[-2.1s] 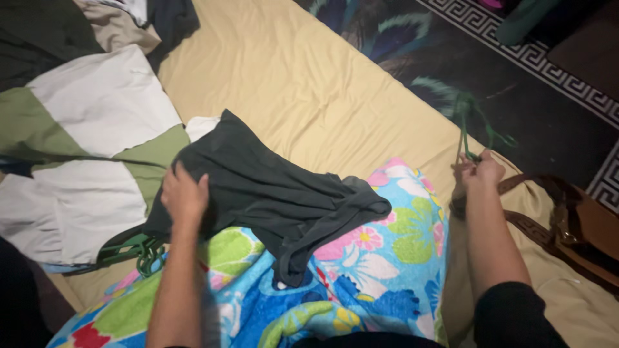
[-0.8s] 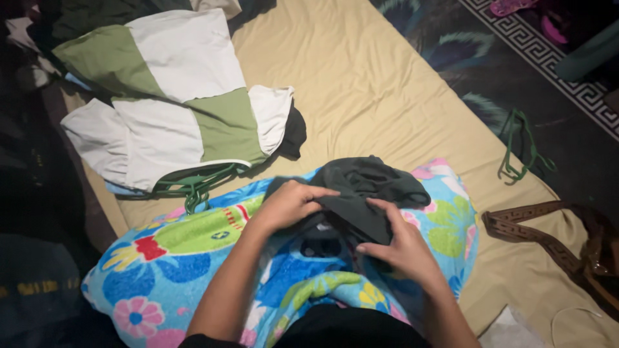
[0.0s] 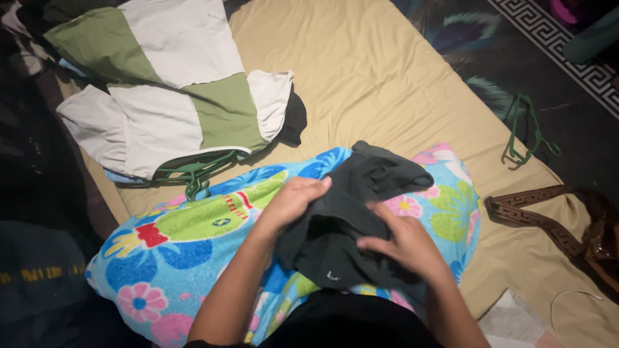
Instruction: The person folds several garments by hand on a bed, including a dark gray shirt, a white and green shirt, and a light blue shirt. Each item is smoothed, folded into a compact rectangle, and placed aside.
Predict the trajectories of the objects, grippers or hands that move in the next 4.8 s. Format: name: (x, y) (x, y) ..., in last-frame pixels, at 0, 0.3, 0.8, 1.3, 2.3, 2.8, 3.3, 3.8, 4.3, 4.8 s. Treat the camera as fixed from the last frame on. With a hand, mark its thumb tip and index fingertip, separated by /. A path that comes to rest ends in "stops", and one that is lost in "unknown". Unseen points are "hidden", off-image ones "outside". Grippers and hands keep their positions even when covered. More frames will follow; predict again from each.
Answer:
dark gray shirt: (348, 213) (355, 218) (358, 219) (364, 220) (360, 242) (347, 236) (329, 224) (337, 214) (338, 186) (338, 176)
left hand: (328, 183)/(335, 197) (344, 194)/(346, 199) (347, 209)/(349, 213) (349, 224)/(356, 210) (341, 237)/(338, 200) (327, 234)/(341, 200) (328, 209)/(330, 193) (321, 213)/(313, 191) (281, 175)/(249, 155) (331, 194)/(345, 177)
right hand: (364, 248)/(368, 208) (367, 218)/(362, 211) (365, 234)/(363, 224) (383, 244)/(381, 212) (387, 220)/(369, 203) (373, 224)/(356, 206) (361, 218)/(364, 211) (353, 219)/(338, 214) (410, 145)/(416, 122) (360, 219)/(349, 196)

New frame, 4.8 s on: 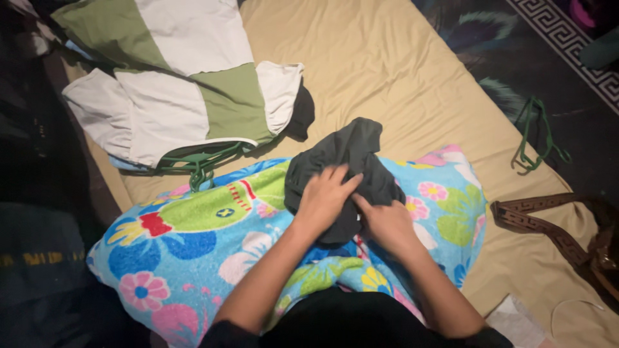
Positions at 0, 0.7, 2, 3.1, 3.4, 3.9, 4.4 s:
dark gray shirt: (348, 176) (330, 196) (348, 187) (320, 190) (315, 187) (325, 186) (400, 201)
left hand: (341, 194)/(356, 178) (267, 201)/(262, 196) (278, 163)/(295, 171) (302, 211)/(283, 156) (284, 191)/(280, 159) (313, 216)/(311, 188) (274, 161)/(275, 155)
right hand: (368, 220)/(357, 197) (403, 211)/(396, 191) (366, 112)/(366, 116) (354, 178)/(348, 171) (362, 180)/(369, 170) (356, 221)/(346, 201) (572, 255)/(589, 251)

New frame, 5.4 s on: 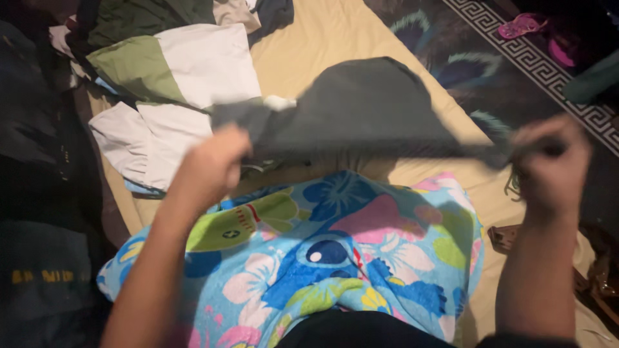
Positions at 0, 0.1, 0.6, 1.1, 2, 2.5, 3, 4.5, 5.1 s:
dark gray shirt: (368, 118) (359, 157) (328, 208) (335, 197) (394, 231) (358, 242) (345, 229) (374, 226) (371, 200)
left hand: (232, 160)/(242, 152) (235, 196)/(242, 188) (337, 286)/(346, 265) (256, 287)/(261, 265) (267, 321)/(293, 319) (257, 184)/(245, 187) (244, 172)/(236, 166) (257, 332)/(255, 310) (304, 228)/(289, 229)
right hand: (521, 160)/(533, 151) (484, 220)/(485, 201) (379, 189)/(403, 176) (471, 163)/(463, 154) (571, 236)/(564, 233) (438, 151)/(451, 155) (432, 142)/(430, 148) (496, 275)/(514, 247) (465, 270)/(469, 212)

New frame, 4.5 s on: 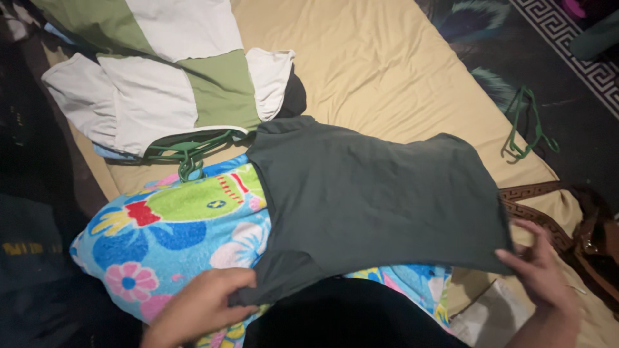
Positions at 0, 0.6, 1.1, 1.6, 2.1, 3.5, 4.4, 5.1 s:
dark gray shirt: (372, 203) (370, 176) (372, 178) (395, 109) outside (383, 104) (387, 106) (380, 103)
left hand: (251, 315)/(248, 293) (299, 205)/(283, 206) (275, 181)/(267, 197) (292, 46)/(283, 62) outside (304, 102)/(298, 88) (311, 120)/(314, 121) (301, 114)/(296, 95)
right hand: (496, 251)/(516, 222) (465, 247)/(473, 188) (486, 208)/(484, 187) (532, 93)/(526, 91) outside/(591, 2) (313, 75)/(319, 75) (326, 106)/(330, 97) (333, 139)/(324, 121)

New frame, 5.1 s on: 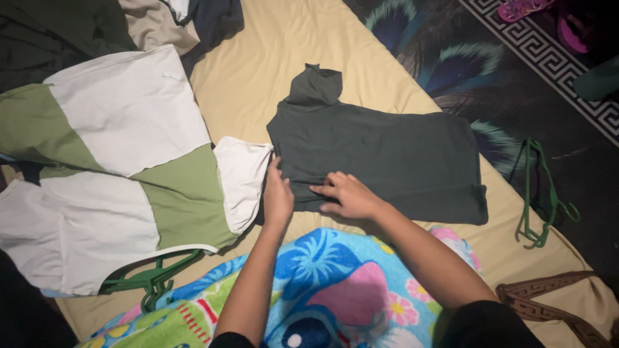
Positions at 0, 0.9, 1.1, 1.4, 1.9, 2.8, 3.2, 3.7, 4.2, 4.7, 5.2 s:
dark gray shirt: (377, 162) (376, 165) (381, 170) (394, 173) (386, 186) (381, 184) (381, 186) (383, 187) (382, 182) (379, 183) (373, 179)
left hand: (286, 180)/(279, 160) (289, 122)/(279, 107) (299, 116)/(284, 91) (302, 113)/(299, 102) (273, 174)/(275, 168) (304, 150)/(304, 144) (291, 163)/(290, 160) (292, 167)/(289, 150) (299, 180)/(290, 148) (317, 179)/(318, 153) (332, 183)/(334, 157)
right hand: (325, 211)/(313, 190) (431, 136)/(432, 115) (457, 131)/(460, 115) (478, 135)/(489, 124) (497, 180)/(493, 175) (329, 163)/(334, 147) (340, 172)/(346, 163) (327, 165)/(336, 144) (357, 158)/(368, 143) (466, 179)/(475, 174) (462, 177)/(485, 183)

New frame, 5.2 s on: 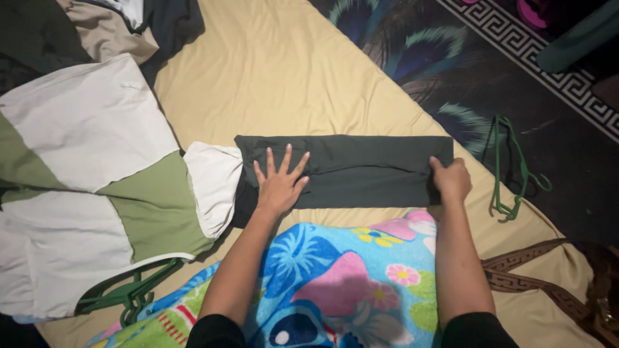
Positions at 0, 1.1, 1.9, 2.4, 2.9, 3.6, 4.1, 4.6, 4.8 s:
dark gray shirt: (348, 172) (339, 168) (342, 168) (343, 167) (328, 165) (349, 162) (346, 163) (342, 162) (363, 159)
left hand: (307, 180)/(306, 154) (300, 150)/(310, 147) (336, 172)/(336, 145) (326, 168)/(300, 139) (285, 158)/(302, 155) (338, 200)/(321, 189) (333, 207)/(317, 192) (329, 164)/(318, 160) (355, 156)/(340, 133)
right hand: (433, 161)/(455, 164) (326, 170)/(333, 141) (367, 162)/(367, 142) (374, 155)/(396, 134) (361, 180)/(357, 162) (396, 178)/(405, 173) (397, 180)/(404, 179) (363, 162)/(362, 160) (385, 163)/(394, 142)

